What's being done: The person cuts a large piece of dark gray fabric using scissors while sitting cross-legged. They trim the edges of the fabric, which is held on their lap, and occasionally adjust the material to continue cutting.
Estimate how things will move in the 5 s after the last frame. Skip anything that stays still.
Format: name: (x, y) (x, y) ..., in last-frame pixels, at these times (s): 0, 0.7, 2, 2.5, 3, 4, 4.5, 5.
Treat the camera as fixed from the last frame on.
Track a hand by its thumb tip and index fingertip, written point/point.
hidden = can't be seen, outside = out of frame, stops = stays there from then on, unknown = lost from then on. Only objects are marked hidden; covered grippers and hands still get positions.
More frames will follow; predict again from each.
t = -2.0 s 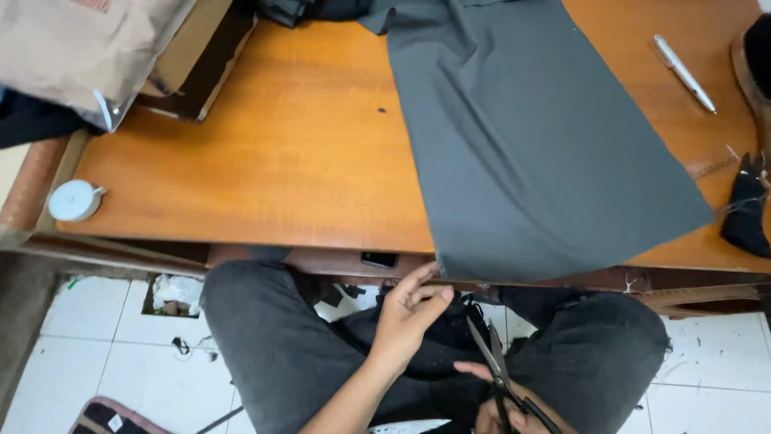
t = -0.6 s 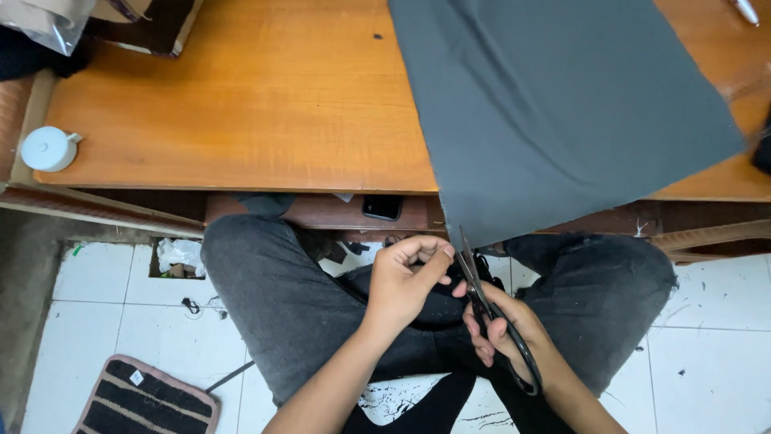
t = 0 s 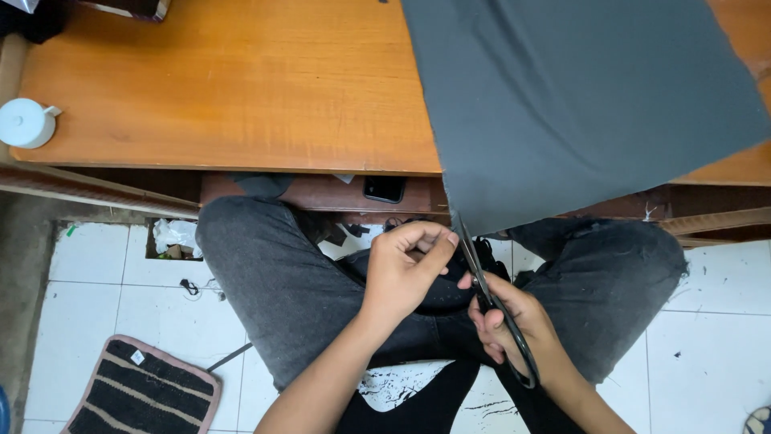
large black-handled scissors: (487, 299) (488, 304) (496, 325) (492, 320) (504, 314) (507, 320) (500, 325) (490, 325)
left hand: (454, 239)/(459, 241) (440, 212)/(437, 187) (459, 257)/(463, 264) (448, 250)/(452, 265) (448, 219)/(449, 206) (468, 267)/(470, 270) (452, 275)/(459, 276) (454, 279)/(456, 278)
right hand: (489, 314)/(458, 286) (494, 314)/(457, 297) (503, 332)/(463, 317) (500, 340)/(463, 319) (517, 334)/(474, 311) (516, 335)/(471, 308) (504, 344)/(470, 317) (486, 341)/(459, 317)

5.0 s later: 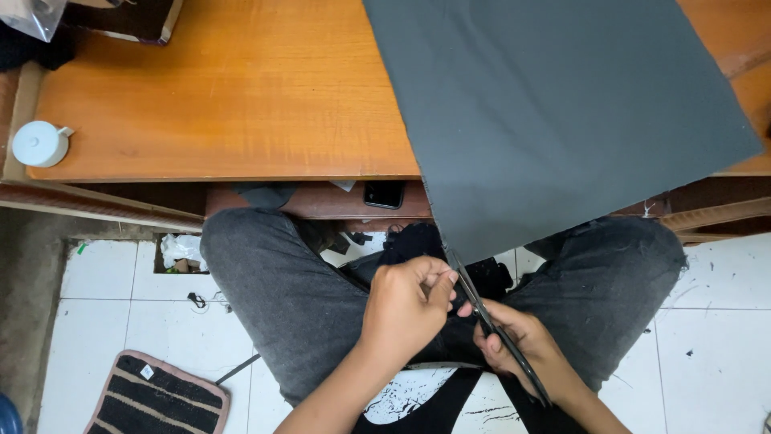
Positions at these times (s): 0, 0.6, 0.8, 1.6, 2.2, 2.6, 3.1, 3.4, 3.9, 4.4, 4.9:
large black-handled scissors: (489, 321) (485, 321) (487, 323) (489, 320) (497, 322) (495, 322) (505, 311) (498, 313) (490, 312) (491, 305) (490, 315)
left hand: (451, 276)/(453, 276) (453, 278)/(457, 278) (444, 280)/(450, 286) (447, 255)/(449, 256) (449, 257)/(453, 257) (445, 256)/(451, 256) (439, 222)/(421, 191) (442, 223)/(445, 221) (433, 237)/(432, 224) (445, 225)/(450, 221) (445, 249)/(447, 244)
right hand: (485, 336)/(459, 314) (482, 336)/(459, 313) (482, 336)/(460, 319) (480, 332)/(464, 322) (489, 324)/(465, 325) (480, 328)/(466, 323) (520, 320)/(475, 311) (505, 318)/(464, 310) (497, 317)/(460, 310) (506, 316)/(461, 306) (498, 327)/(458, 314)

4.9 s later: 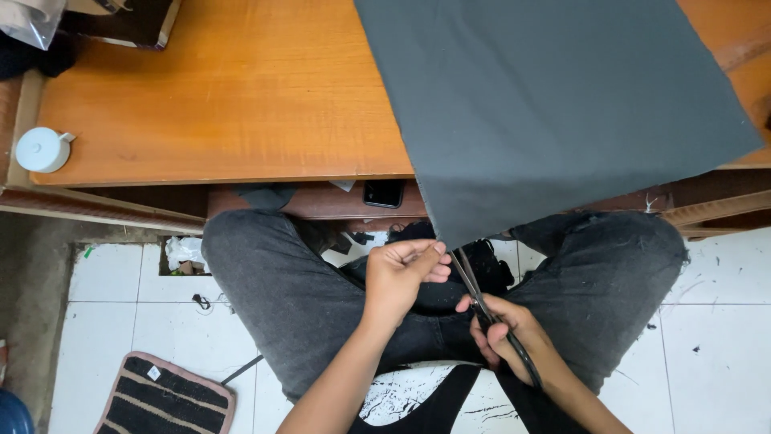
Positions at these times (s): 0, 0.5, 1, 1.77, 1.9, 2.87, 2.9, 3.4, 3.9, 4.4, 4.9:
large dark gray fabric piece: (538, 100) (538, 102) (537, 102) (535, 85) (533, 85) (534, 94) (534, 94) (537, 98) (536, 97) stops
left hand: (442, 248)/(444, 243) (446, 256)/(449, 258) (443, 262)/(449, 271) (415, 215)/(416, 186) (432, 218)/(432, 199) (447, 244)/(440, 233) (446, 244)/(440, 233) (450, 244)/(440, 241) (440, 243)/(443, 233) (447, 216)/(463, 236) (446, 221)/(426, 256)
right hand: (495, 325)/(457, 313) (495, 330)/(457, 320) (480, 328)/(450, 321) (489, 329)/(462, 314) (489, 333)/(459, 316) (506, 336)/(467, 329) (506, 335)/(467, 330) (499, 328)/(467, 329) (496, 325)/(468, 328) (498, 325)/(472, 333) (515, 341)/(470, 330)

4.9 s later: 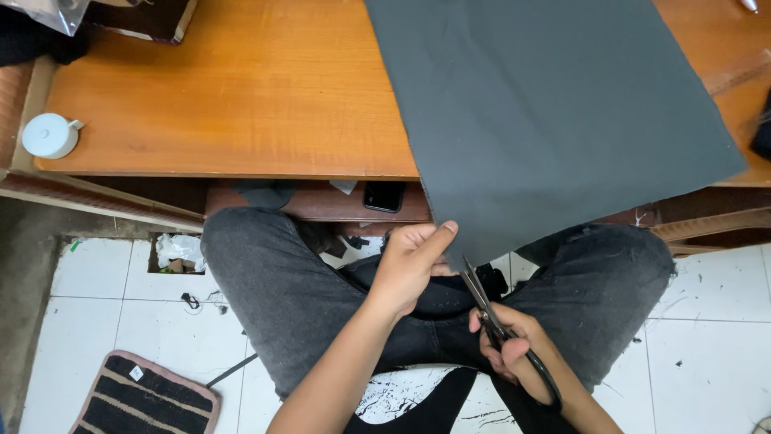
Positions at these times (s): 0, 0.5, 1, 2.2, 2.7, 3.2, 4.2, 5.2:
large black-handled scissors: (496, 325) (490, 321) (491, 317) (488, 317) (489, 321) (509, 340) (499, 333) (504, 328)
left hand: (452, 224)/(432, 258) (453, 222)/(463, 250) (455, 223)/(468, 245) (452, 222)/(447, 257) (453, 225)/(464, 250) (448, 226)/(464, 236) (469, 273)/(461, 245) (436, 247)/(440, 241)
right hand: (518, 341)/(470, 333) (495, 328)/(468, 334) (495, 319)/(471, 334) (499, 320)/(470, 335) (508, 336)/(479, 336) (550, 357)/(473, 346) (516, 337)/(468, 336) (527, 344)/(474, 331)

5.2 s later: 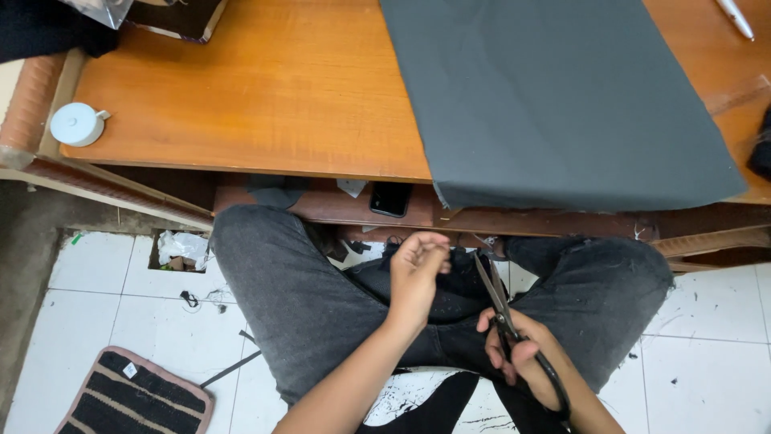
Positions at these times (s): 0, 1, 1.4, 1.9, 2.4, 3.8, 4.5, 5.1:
large dark gray fabric piece: (548, 102) (548, 101) (545, 103) (551, 111) (556, 114) (551, 117) (553, 119) (554, 111)
large black-handled scissors: (508, 328) (493, 300) (492, 298) (501, 323) (497, 323) (488, 317) stops
left hand: (443, 248)/(447, 242) (448, 217)/(448, 211) (448, 218)/(435, 198) (456, 247)/(460, 253) (459, 261)/(462, 256) (453, 262)/(456, 268) (449, 263)/(455, 264) (446, 263)/(446, 275)
right hand: (532, 342)/(478, 332) (475, 307)/(465, 296) (478, 312)/(466, 296) (493, 343)/(470, 318) (490, 331)/(471, 333) (480, 314)/(465, 329) (474, 313)/(466, 326) (489, 314)/(463, 323)

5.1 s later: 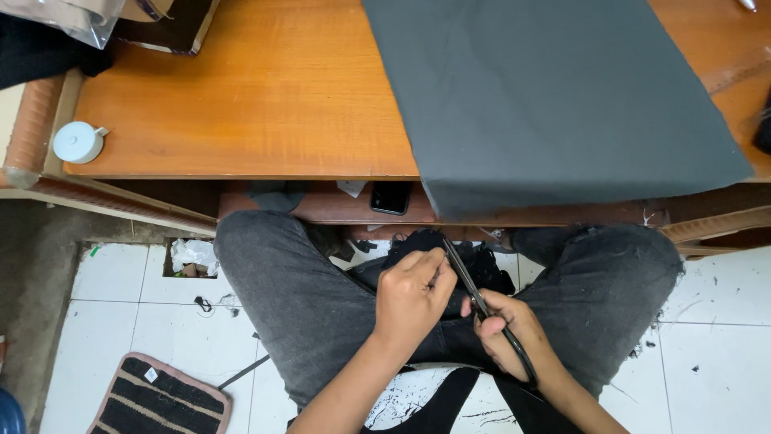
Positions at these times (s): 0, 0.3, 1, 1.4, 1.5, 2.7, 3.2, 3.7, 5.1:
large dark gray fabric piece: (542, 102) (542, 102) (534, 95) (538, 92) (535, 92) (434, 108) (440, 107) (400, 77) (424, 112)
large black-handled scissors: (483, 307) (486, 301) (531, 311) (529, 278) (535, 276) (543, 286) (550, 284) (536, 267) (541, 323)
left hand: (440, 260)/(440, 272) (414, 248)/(417, 260) (464, 245)/(442, 261) (459, 246)/(462, 251) (438, 225)/(443, 226) outside outside (477, 102)/(436, 132) (527, 263)/(521, 268)
right hand: (485, 309)/(462, 320) (493, 303)/(466, 310) (485, 307)/(520, 291) (506, 258)/(519, 270) (512, 259)/(532, 265) (498, 274)/(516, 260) (508, 285)/(528, 275) (490, 261)/(512, 258) (523, 328)/(515, 285)

